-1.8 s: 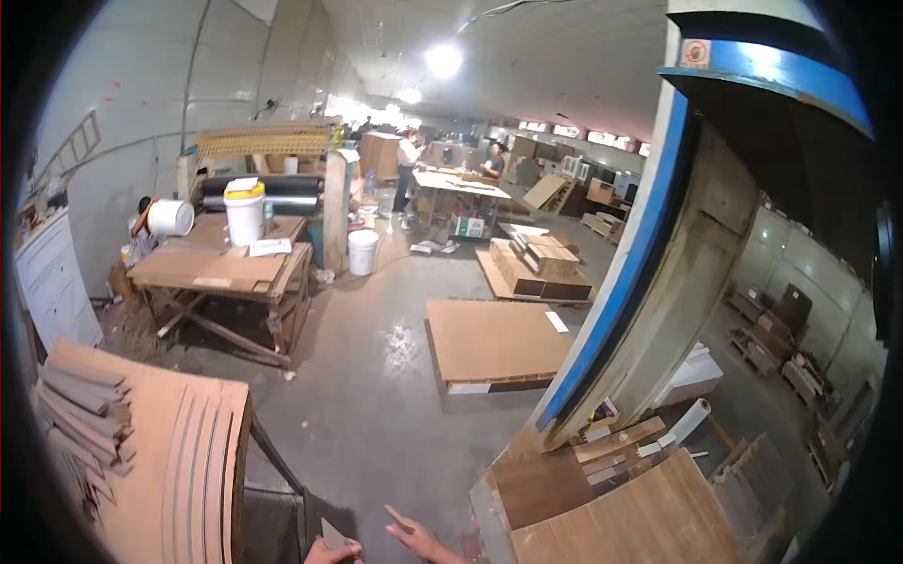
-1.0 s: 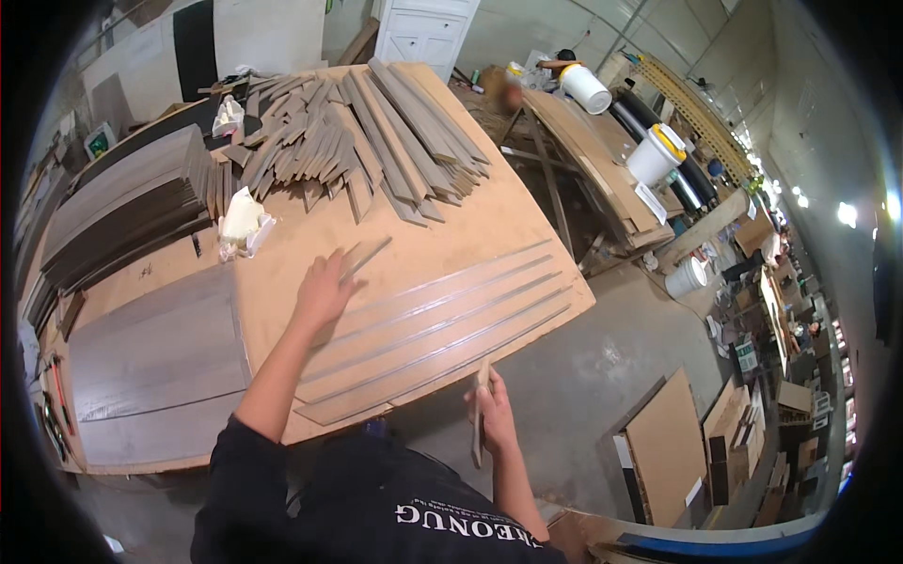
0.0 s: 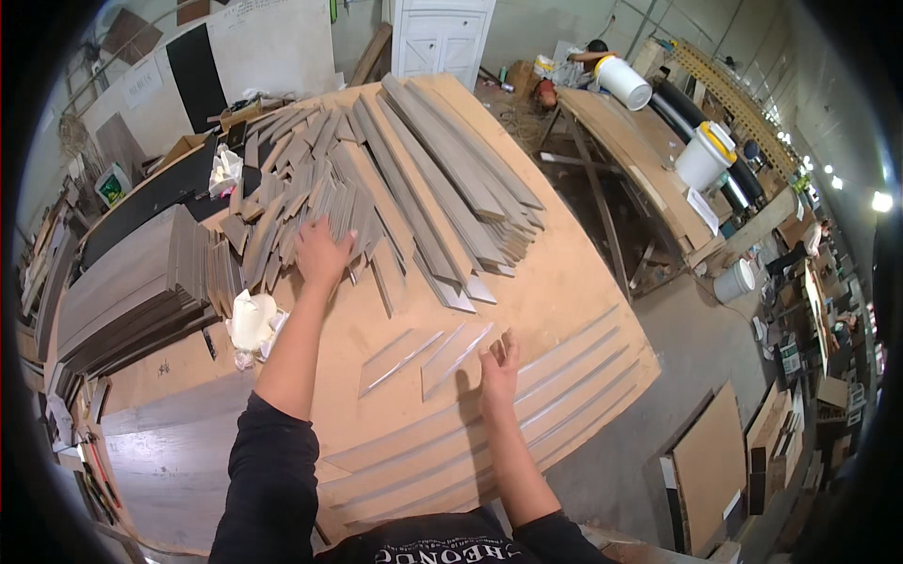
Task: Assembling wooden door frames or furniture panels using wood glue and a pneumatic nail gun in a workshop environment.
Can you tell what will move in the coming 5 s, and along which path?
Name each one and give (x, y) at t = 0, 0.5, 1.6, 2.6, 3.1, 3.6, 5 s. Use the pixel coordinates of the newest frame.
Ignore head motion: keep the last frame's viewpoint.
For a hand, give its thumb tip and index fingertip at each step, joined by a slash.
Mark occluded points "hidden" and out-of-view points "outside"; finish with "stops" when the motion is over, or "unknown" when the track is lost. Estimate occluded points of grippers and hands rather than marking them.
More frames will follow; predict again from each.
short mitered wood strip: (395, 357) (395, 357) (395, 357) (380, 391) (380, 366) (386, 359) (386, 359)
short mitered wood strip: (453, 355) (453, 355) (466, 341) (461, 351) (423, 378) (393, 397) (399, 383)
short mitered wood strip: hidden (315, 213) (320, 307) (331, 349) (325, 344) (348, 334) (355, 324)
short mitered wood strip: hidden hidden (327, 312) (364, 353) (360, 348) (375, 346) (371, 338)
left hand: (351, 237)/(325, 219) (319, 236)/(307, 209) (287, 334)/(286, 330) (363, 389)/(353, 363) (366, 387)/(351, 363) (364, 366)/(338, 339) (271, 344)/(244, 330)
right hand: (481, 351)/(514, 332) (485, 364)/(496, 346) (408, 373)/(415, 333) (397, 399)/(394, 360) (438, 390)/(422, 354) (400, 410)/(398, 366) (260, 305)/(269, 288)

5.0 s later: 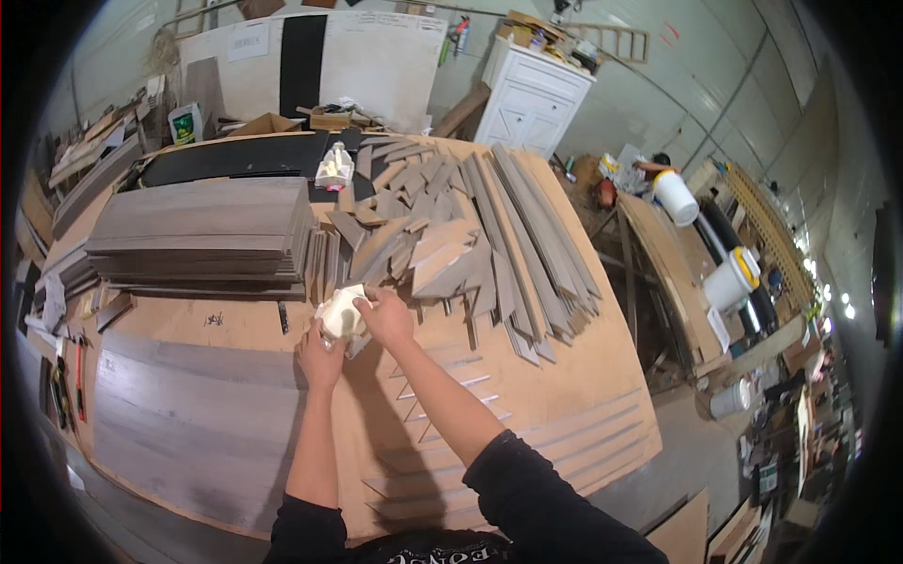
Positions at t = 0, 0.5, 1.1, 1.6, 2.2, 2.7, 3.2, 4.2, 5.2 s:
plastic bag of white glue: (341, 312) (338, 309) (363, 421) (417, 406) (456, 397) (456, 397) (457, 398) (455, 393) (442, 397)
left hand: (343, 340)/(318, 318) (328, 335)/(321, 322) (321, 405)/(374, 380) (389, 397)/(411, 387) (455, 396)/(444, 373) (454, 396)/(445, 374) (457, 396)/(447, 373) (454, 389)/(444, 370) (436, 388)/(425, 367)
right hand: (358, 302)/(367, 290) (351, 283)/(355, 278) (511, 413)/(518, 388) (534, 425)/(538, 419) (532, 425)/(535, 420) (532, 424)/(536, 419) (532, 424)/(535, 419) (533, 422)/(535, 418) (490, 414)/(493, 408)

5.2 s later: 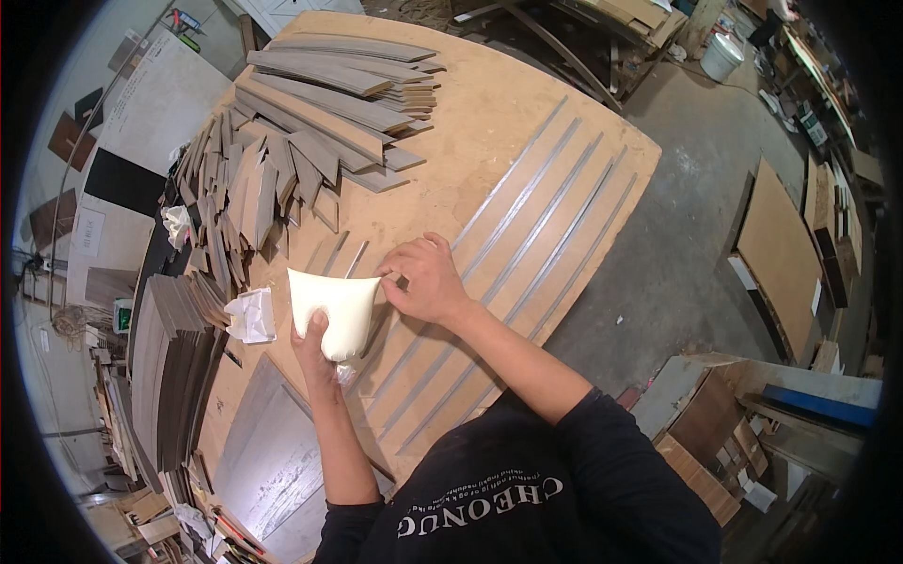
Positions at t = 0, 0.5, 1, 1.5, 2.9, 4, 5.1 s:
plastic bag of white glue: (334, 310) (334, 309) (349, 296) (344, 303) (323, 359) (326, 352) (320, 299)
left hand: (318, 311)/(311, 296) (318, 308)/(313, 295) (340, 291)/(332, 283) (337, 301)/(326, 294) (318, 360)/(306, 354) (324, 353)/(308, 345) (317, 297)/(305, 292)
right hand: (388, 283)/(386, 275) (414, 248)/(411, 248) (431, 242)/(428, 233) (429, 242)/(430, 217) (432, 245)/(438, 205) (431, 238)/(430, 231) (430, 239)/(432, 233)

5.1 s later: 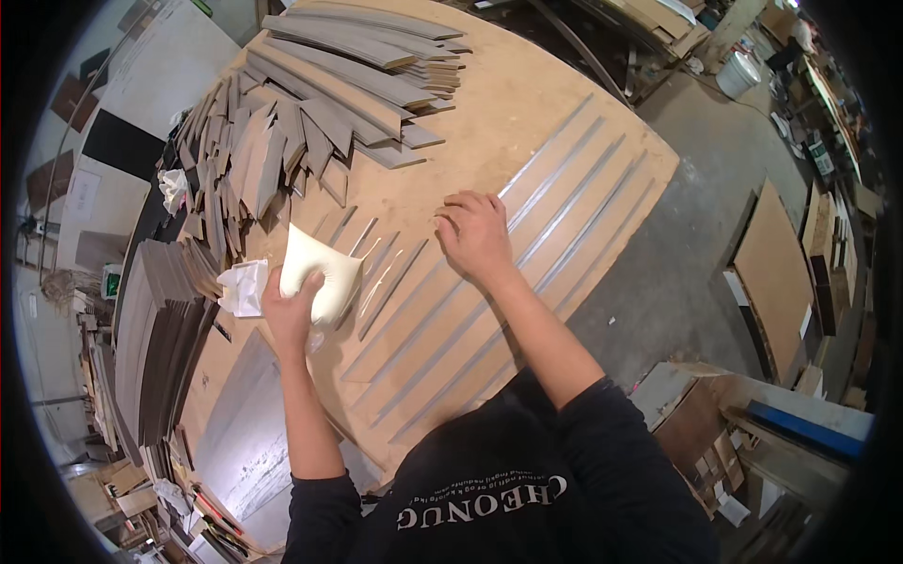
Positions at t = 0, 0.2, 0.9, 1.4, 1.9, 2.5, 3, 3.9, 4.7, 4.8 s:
plastic bag of white glue: (320, 276) (306, 293) (291, 307) (312, 241) (285, 292) (279, 268) (290, 227) (267, 295) (425, 327) (470, 280)
left hand: (317, 274)/(305, 268) (304, 296)/(291, 289) (286, 309)/(272, 302) (314, 241)/(299, 231) (284, 295)/(272, 290) (276, 269)/(265, 266) (288, 223)/(278, 222) (257, 293)/(246, 291) (365, 341)/(416, 287) (406, 292)/(460, 245)
right hand: (440, 222)/(443, 216) (440, 223)/(442, 218) (443, 221)/(445, 216) (441, 225)/(443, 219) (441, 224)/(444, 219) (442, 224)/(445, 219) (441, 223)/(444, 219) (439, 223)/(445, 199) (531, 165)/(542, 171) (613, 132)/(615, 140)

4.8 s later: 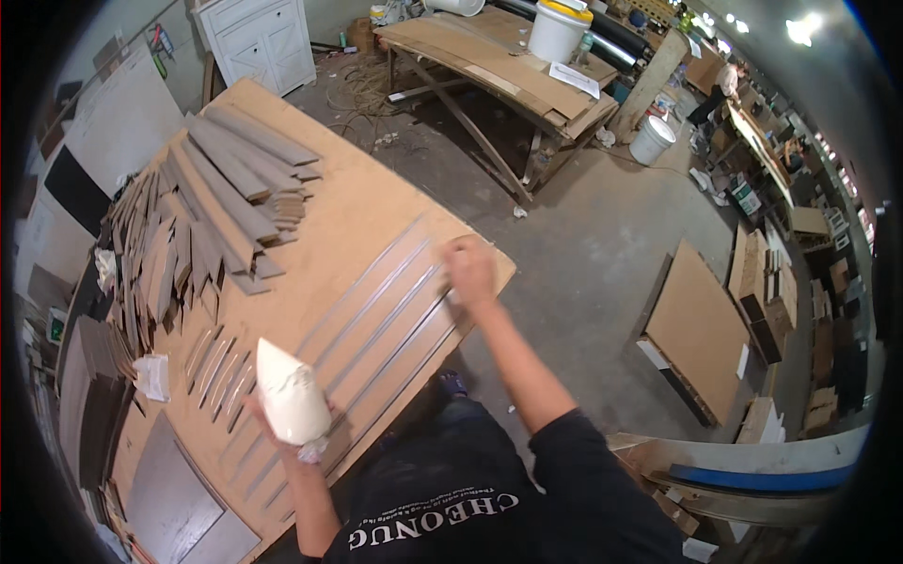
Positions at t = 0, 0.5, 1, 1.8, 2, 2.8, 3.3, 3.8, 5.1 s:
plastic bag of white glue: (292, 396) (368, 243) (376, 236) (332, 280) (315, 299) (237, 398) (209, 446) (206, 471) (386, 253)
left hand: (241, 402)/(286, 367) (365, 233)/(345, 226) (375, 226)/(357, 218) (330, 273)/(315, 268) (316, 293)/(300, 290) (235, 394)/(224, 390) (205, 441)/(199, 444) (199, 466)/(195, 470) (383, 245)/(369, 240)
right hand: (440, 251)/(446, 257) (445, 240)/(457, 228) (442, 242)/(456, 229) (445, 238)/(459, 226) (448, 236)/(460, 225) (456, 226)/(467, 219) (465, 221)/(474, 217) (467, 222)/(477, 216) (445, 234)/(459, 229)

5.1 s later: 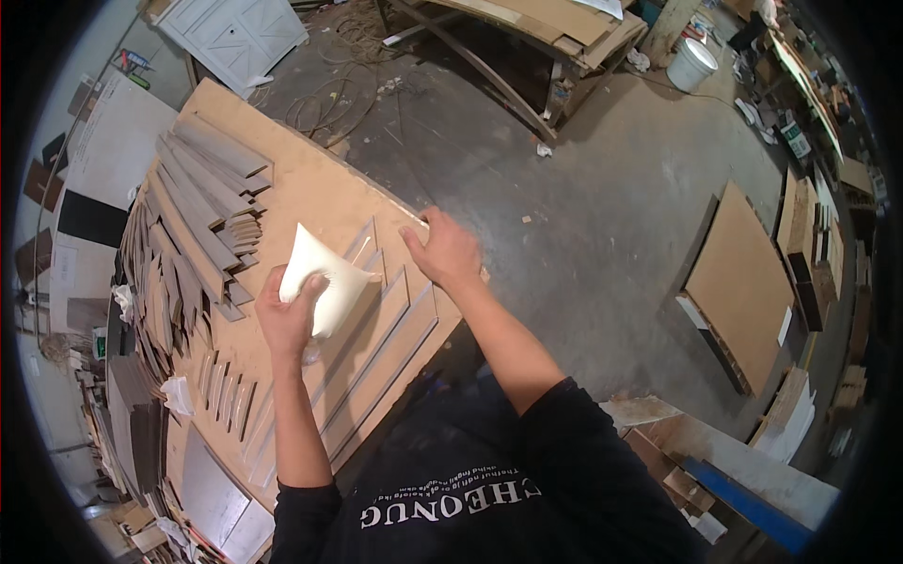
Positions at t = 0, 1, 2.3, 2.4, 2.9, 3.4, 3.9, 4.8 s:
plastic bag of white glue: (325, 282) (263, 398) (237, 492) (238, 493) (242, 465) (265, 396) (293, 349) (345, 294)
left hand: (318, 276)/(306, 270) (258, 395)/(249, 394) (230, 487)/(229, 497) (230, 487)/(229, 497) (237, 463)/(232, 465) (262, 395)/(252, 391) (291, 347)/(278, 343) (336, 289)/(327, 286)
right hand: (406, 232)/(427, 218) (415, 228)/(432, 214) (428, 216)/(441, 200) (427, 216)/(440, 200) (430, 217)/(442, 201) (421, 226)/(436, 208) (416, 227)/(433, 214) (408, 230)/(425, 220)

